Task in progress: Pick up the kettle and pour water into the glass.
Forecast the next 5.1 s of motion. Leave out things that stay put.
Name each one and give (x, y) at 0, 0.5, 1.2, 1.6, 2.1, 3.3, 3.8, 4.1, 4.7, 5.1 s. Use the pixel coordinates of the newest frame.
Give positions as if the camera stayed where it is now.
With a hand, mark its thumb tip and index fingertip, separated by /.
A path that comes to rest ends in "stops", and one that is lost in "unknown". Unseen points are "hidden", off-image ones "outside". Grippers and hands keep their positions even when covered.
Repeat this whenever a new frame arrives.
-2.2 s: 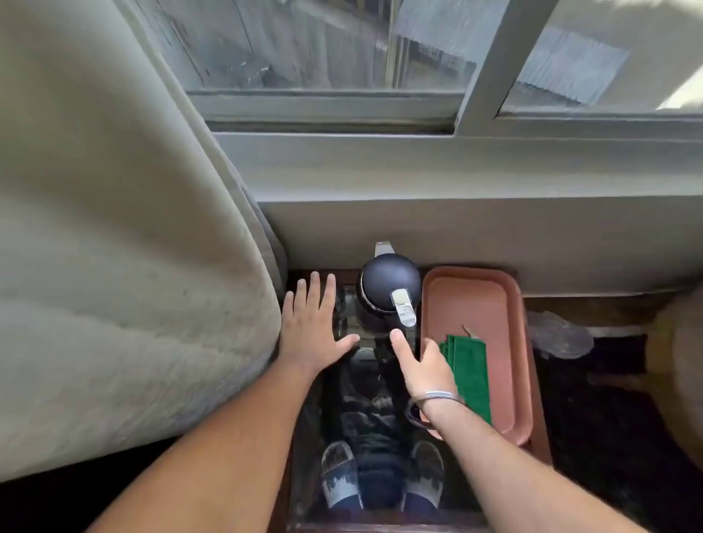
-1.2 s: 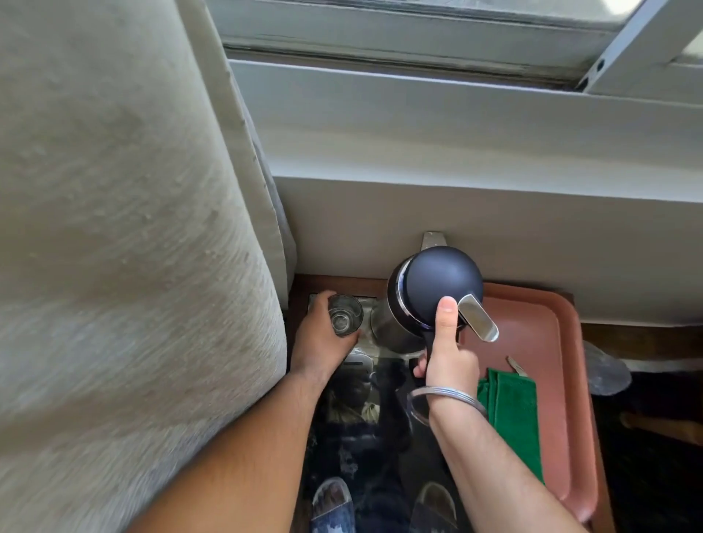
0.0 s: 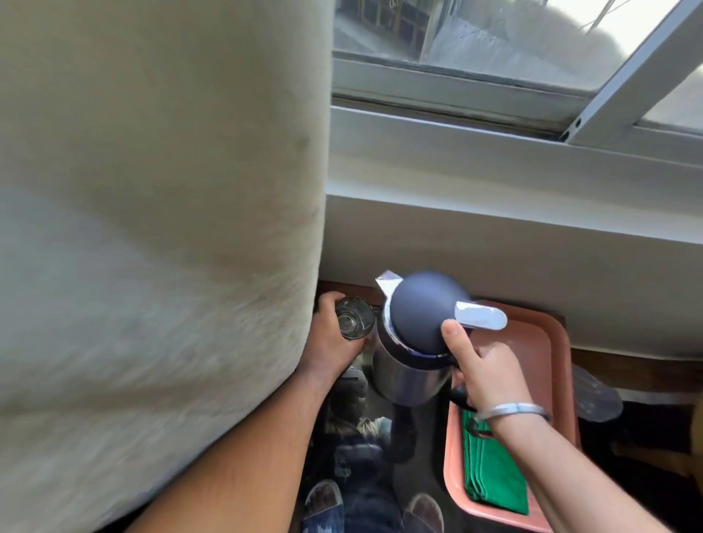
steel kettle with dark lid: (421, 335) outside hidden hidden hidden hidden hidden hidden hidden hidden
clear drinking glass: (354, 318) (434, 366) (516, 462) (547, 475) (589, 518) (634, 516) (635, 484) (647, 486) (633, 472) (644, 472)
left hand: (374, 334)/(345, 300) (461, 421)/(427, 326) outside/(501, 399) outside/(542, 411) outside/(578, 435) outside/(611, 429) outside/(605, 394) outside/(614, 396) outside/(592, 396) outside/(595, 387)
right hand: (447, 325)/(466, 380) outside unknown

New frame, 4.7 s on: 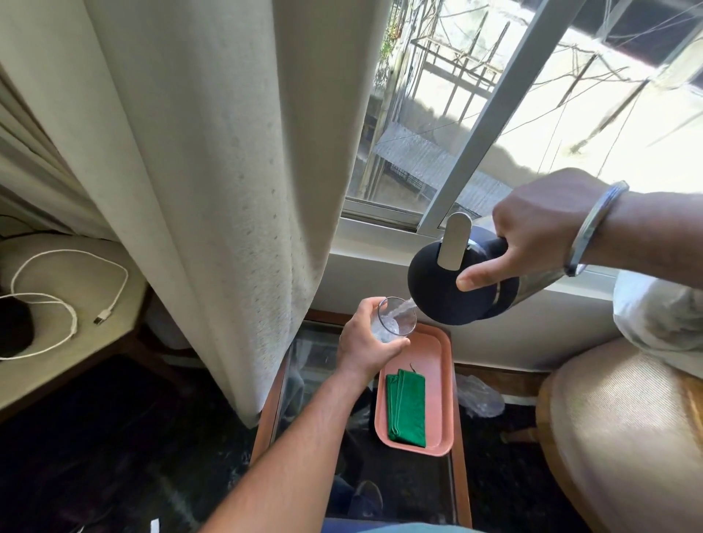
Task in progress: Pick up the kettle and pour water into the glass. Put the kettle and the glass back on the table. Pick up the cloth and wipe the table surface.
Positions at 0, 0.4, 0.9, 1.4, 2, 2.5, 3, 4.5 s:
steel kettle with dark lid: (479, 275) (480, 276) (477, 276) (455, 315) (403, 405) (370, 445) (362, 448) (337, 404)
clear drinking glass: (393, 319) (393, 316) (392, 313) (381, 322) (319, 384) (304, 427) (306, 436) (307, 409)
folded green cloth: (405, 408) (405, 408) (405, 408) (405, 408) (405, 408) (405, 408) (405, 408) (399, 389)
left hand: (409, 341)/(385, 302) (411, 338)/(384, 298) (412, 337)/(387, 296) (402, 347)/(375, 310) (337, 407)/(315, 368) (314, 445)/(300, 413) (314, 453)/(302, 421) (323, 387)/(312, 361)
right hand: (460, 295)/(544, 246) (465, 294)/(545, 251) (463, 279)/(540, 244) (475, 279)/(539, 294) (426, 398)/(439, 456) (378, 455)/(378, 493) (367, 460)/(361, 491) (404, 373)/(407, 367)

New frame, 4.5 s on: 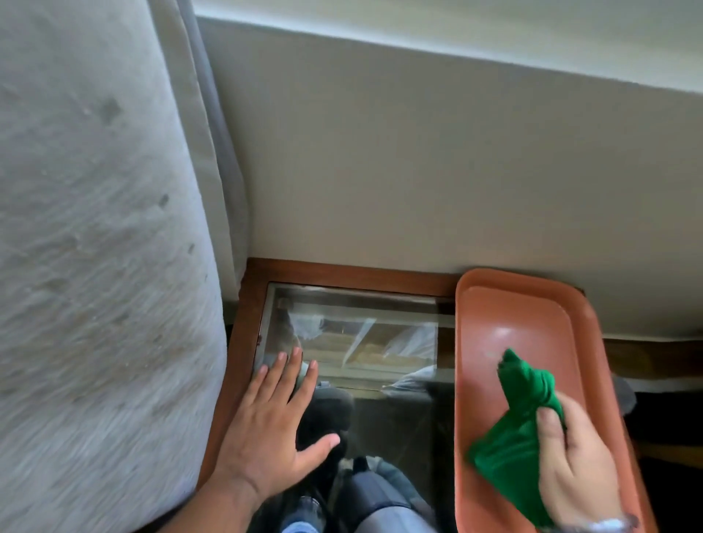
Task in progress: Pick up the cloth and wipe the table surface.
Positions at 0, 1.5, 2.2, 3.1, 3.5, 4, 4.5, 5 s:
folded green cloth: (521, 440) (352, 367) (392, 327) (360, 315) (373, 323) (352, 332) (400, 381) (398, 369)
left hand: (335, 433)/(309, 368) (316, 409)/(263, 349) (321, 416)/(282, 352) (317, 415)/(279, 350) (331, 423)/(278, 357) (332, 429)/(276, 363) (328, 419)/(274, 352) (329, 421)/(276, 355)
right hand: (543, 407)/(535, 384) (357, 373)/(347, 332) (367, 325)/(394, 289) (344, 315)/(356, 274) (359, 322)/(364, 281) (352, 346)/(327, 311) (389, 396)/(390, 348) (385, 371)/(390, 326)

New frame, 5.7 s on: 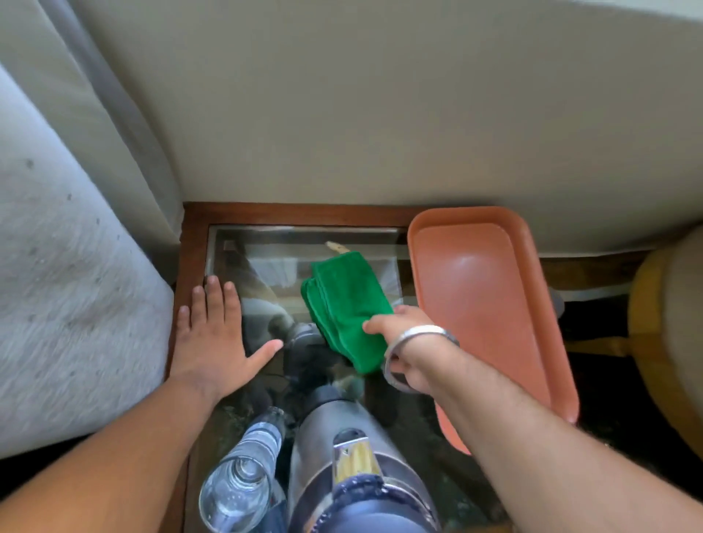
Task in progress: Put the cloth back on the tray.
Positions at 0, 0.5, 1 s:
folded green cloth: (348, 310) (460, 280) (441, 291)
left hand: (278, 335)/(224, 284) (309, 363)/(284, 283) (312, 362)/(288, 284)
right hand: (362, 326)/(368, 320) (476, 307)/(482, 300) (425, 320)/(427, 281)

